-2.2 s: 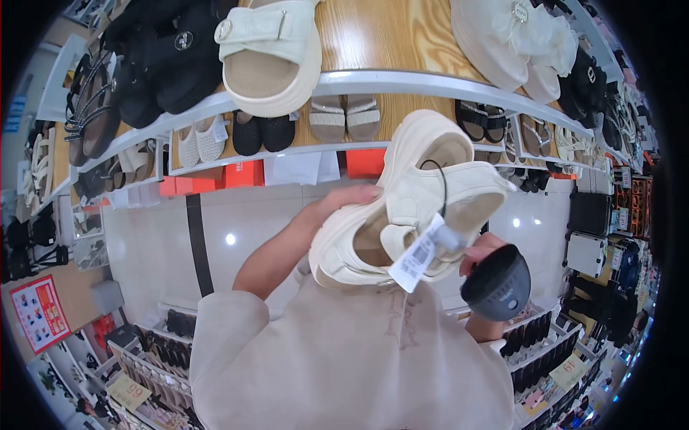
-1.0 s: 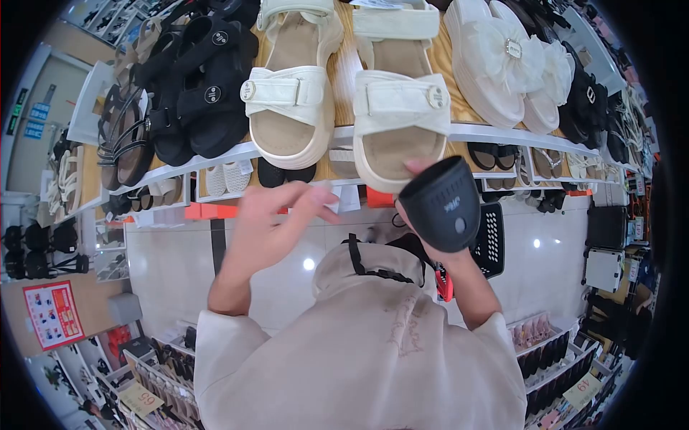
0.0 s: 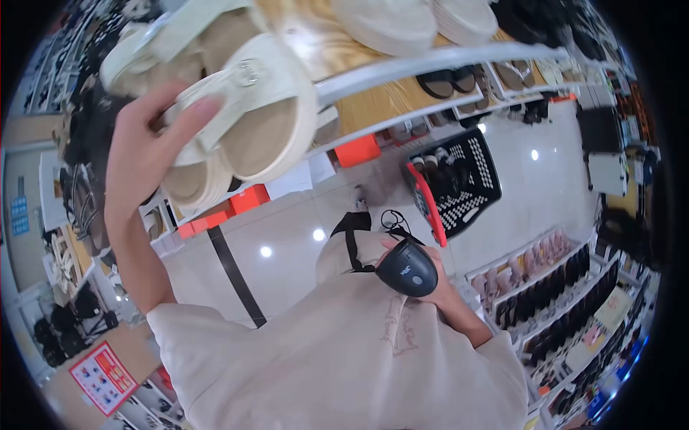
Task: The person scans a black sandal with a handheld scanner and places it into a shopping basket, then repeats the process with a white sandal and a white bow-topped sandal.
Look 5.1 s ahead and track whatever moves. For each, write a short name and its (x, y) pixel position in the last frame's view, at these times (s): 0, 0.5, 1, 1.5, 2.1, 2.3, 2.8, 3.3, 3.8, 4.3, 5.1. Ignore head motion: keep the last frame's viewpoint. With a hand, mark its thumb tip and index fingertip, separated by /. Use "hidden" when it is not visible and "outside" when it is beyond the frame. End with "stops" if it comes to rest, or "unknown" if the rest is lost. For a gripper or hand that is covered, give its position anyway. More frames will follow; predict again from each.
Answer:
white strap platform sandal with tag: (242, 91) (382, 296) (534, 277) (485, 180) (476, 173) (565, 143) stops
white strap platform sandal: (172, 124) (436, 259) (489, 263) (463, 182) (457, 168) (561, 142) stops
black handheld barcode scanner: (407, 269) (489, 315) (527, 331) (535, 294) (533, 281) (539, 278) (563, 264) (566, 269) (556, 259) (539, 212) (566, 183)
black shopping basket with red handle: (452, 185) (452, 185) (452, 185) (452, 185) (452, 185) (452, 185) (452, 185) (488, 189) (511, 188) (540, 180) (584, 162)
left hand: (203, 109)/(198, 108) (355, 376)/(342, 323) (531, 287)/(517, 275) (486, 191)/(476, 185) (474, 189)/(472, 181) (482, 196)/(480, 190) (484, 199)/(482, 193) (441, 211)/(429, 207) (470, 196)/(460, 193) (510, 184)/(506, 185) (560, 171)/(560, 175)
right hand: (390, 282)/(386, 251) (477, 317)/(489, 293) (518, 333)/(528, 317) (531, 295)/(533, 284) (529, 281)/(528, 273) (534, 279)/(533, 271) (559, 269)/(561, 256) (565, 275)/(568, 264) (556, 267)/(558, 250) (536, 223)/(536, 214) (565, 189)/(565, 183)

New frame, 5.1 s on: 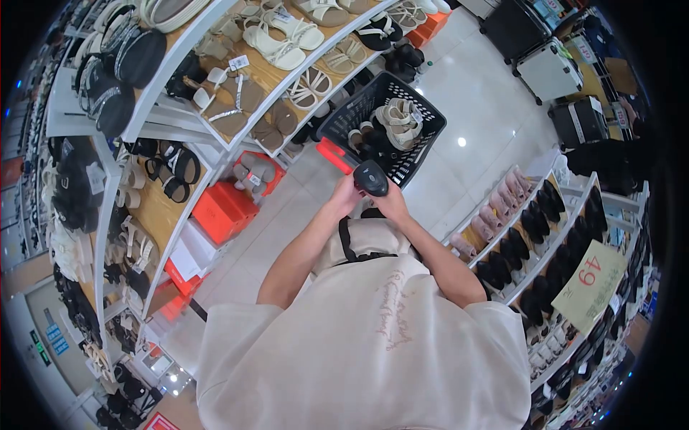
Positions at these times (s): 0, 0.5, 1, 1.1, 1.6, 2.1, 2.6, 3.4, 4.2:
black handheld barcode scanner: (370, 178) (399, 151) (416, 130) (418, 126) (414, 114) (439, 115) (462, 84) stops
black shopping basket with red handle: (384, 131) (405, 103) (417, 75) (420, 71) (419, 23) stops
white bow slide sandal: (319, 9) (319, 9) (319, 9) (319, 9) (328, 11) (359, 20) (380, 64) (385, 68) (386, 55)
left hand: (357, 167)/(367, 169) (371, 131)/(375, 140) (390, 108)/(396, 123) (391, 109)/(394, 125) (335, 6)/outside (363, 10)/outside (407, 42)/(386, 21) (388, 42)/(382, 33) (389, 53)/(381, 34)
right hand: (366, 191)/(371, 179) (395, 162)/(398, 153) (412, 140)/(411, 131) (412, 136)/(411, 128) (413, 124)/(412, 108) (423, 122)/(428, 110) (431, 79)/(442, 65) (426, 74)/(441, 49) (423, 77)/(437, 57)

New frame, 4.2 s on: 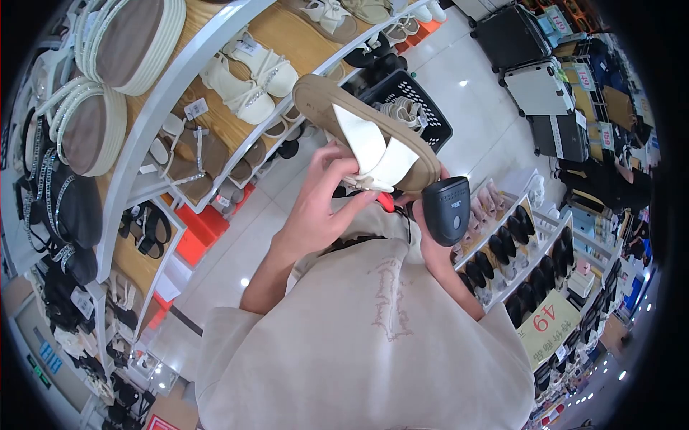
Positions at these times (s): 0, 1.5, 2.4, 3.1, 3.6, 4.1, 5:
black handheld barcode scanner: (446, 211) (488, 208) (478, 196) (485, 197) (474, 181) (484, 172) (492, 137)
white bow slide sandal: (368, 138) (406, 141) (395, 147) (406, 156) (391, 152) (411, 171) (421, 157)
left hand: (372, 195)/(365, 166) (415, 157)/(408, 144) (426, 196)/(419, 171) (421, 188)/(427, 173) (392, 142)/(409, 147) (380, 138)/(416, 148) (397, 185)/(402, 153)
right hand: (407, 202)/(429, 167) (466, 201)/(460, 178) (458, 200)/(454, 174) (459, 196)/(451, 171) (442, 179)/(448, 151) (438, 211)/(455, 120) (480, 147)/(455, 111)

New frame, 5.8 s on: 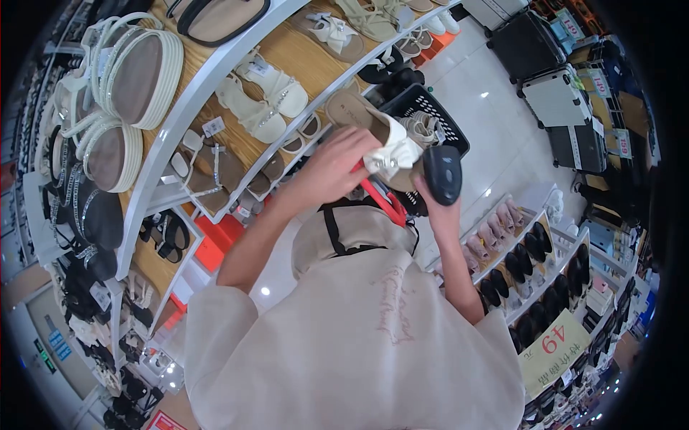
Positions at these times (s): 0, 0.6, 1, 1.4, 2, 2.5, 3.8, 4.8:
black handheld barcode scanner: (441, 174) (433, 182) (435, 196) (431, 201) (463, 207) (475, 244) (490, 262) (496, 271)
white bow slide sandal: (377, 140) (316, 68) stops
white bow slide sandal with tag: (329, 33) (329, 33) (329, 33) (341, 34) (416, 138) (439, 172) (407, 254) (423, 314)
left hand: (370, 166)/(375, 148) (307, 78)/(312, 67) (327, 57)/(321, 37) (350, 42)/(334, 19) (412, 186)/(412, 150) (429, 239)/(436, 186) (360, 308)/(328, 281) (396, 336)/(383, 316)
right hand: (416, 181)/(424, 170) (408, 188)/(410, 167) (410, 199)/(414, 175) (406, 207)/(410, 193) (436, 204)/(456, 176) (442, 234)/(461, 216) (459, 281)/(465, 240) (461, 277)/(469, 250)

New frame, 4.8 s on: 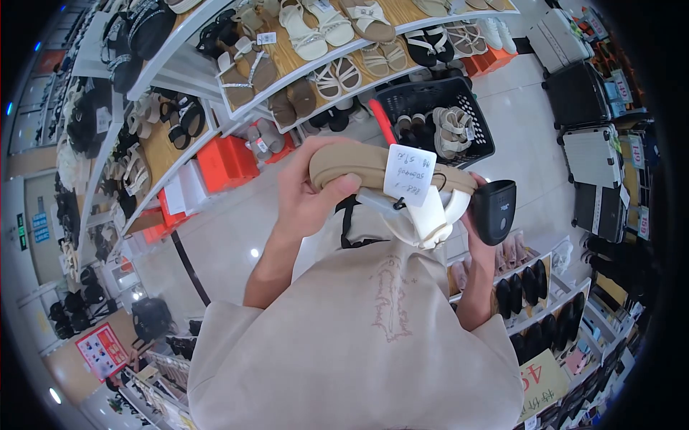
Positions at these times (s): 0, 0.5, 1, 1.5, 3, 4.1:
black handheld barcode scanner: (493, 211) (487, 209) (492, 215) (471, 192) (505, 189) (487, 178)
white bow slide sandal with tag: (396, 185) (400, 198) (404, 195) (390, 185) (393, 166) (359, 157)
left hand: (354, 177)/(346, 143) (376, 199)/(364, 163) (367, 191)/(356, 157) (337, 184)/(334, 121) (346, 184)/(312, 157) (277, 136)/(300, 147)
right hand: (452, 207)/(466, 175) (452, 205)/(467, 176) (458, 203)/(478, 180) (451, 204)/(461, 181) (488, 183)/(474, 166) (451, 181)/(465, 159)

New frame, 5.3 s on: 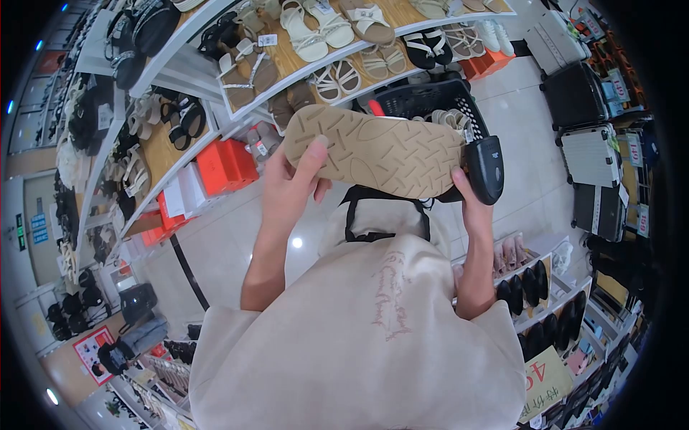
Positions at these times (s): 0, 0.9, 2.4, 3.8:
black handheld barcode scanner: (484, 170) (464, 230) (409, 108) (460, 87)
white bow slide sandal with tag: (377, 153) (395, 148) (343, 62) (422, 51)
left hand: (313, 139)/(329, 144) (324, 121)/(353, 122) (356, 19)/(386, 45) (387, 13)/outside
right hand: (454, 171)/(459, 161) (453, 209)/(463, 178) (415, 119)/(420, 108) (438, 79)/(443, 85)

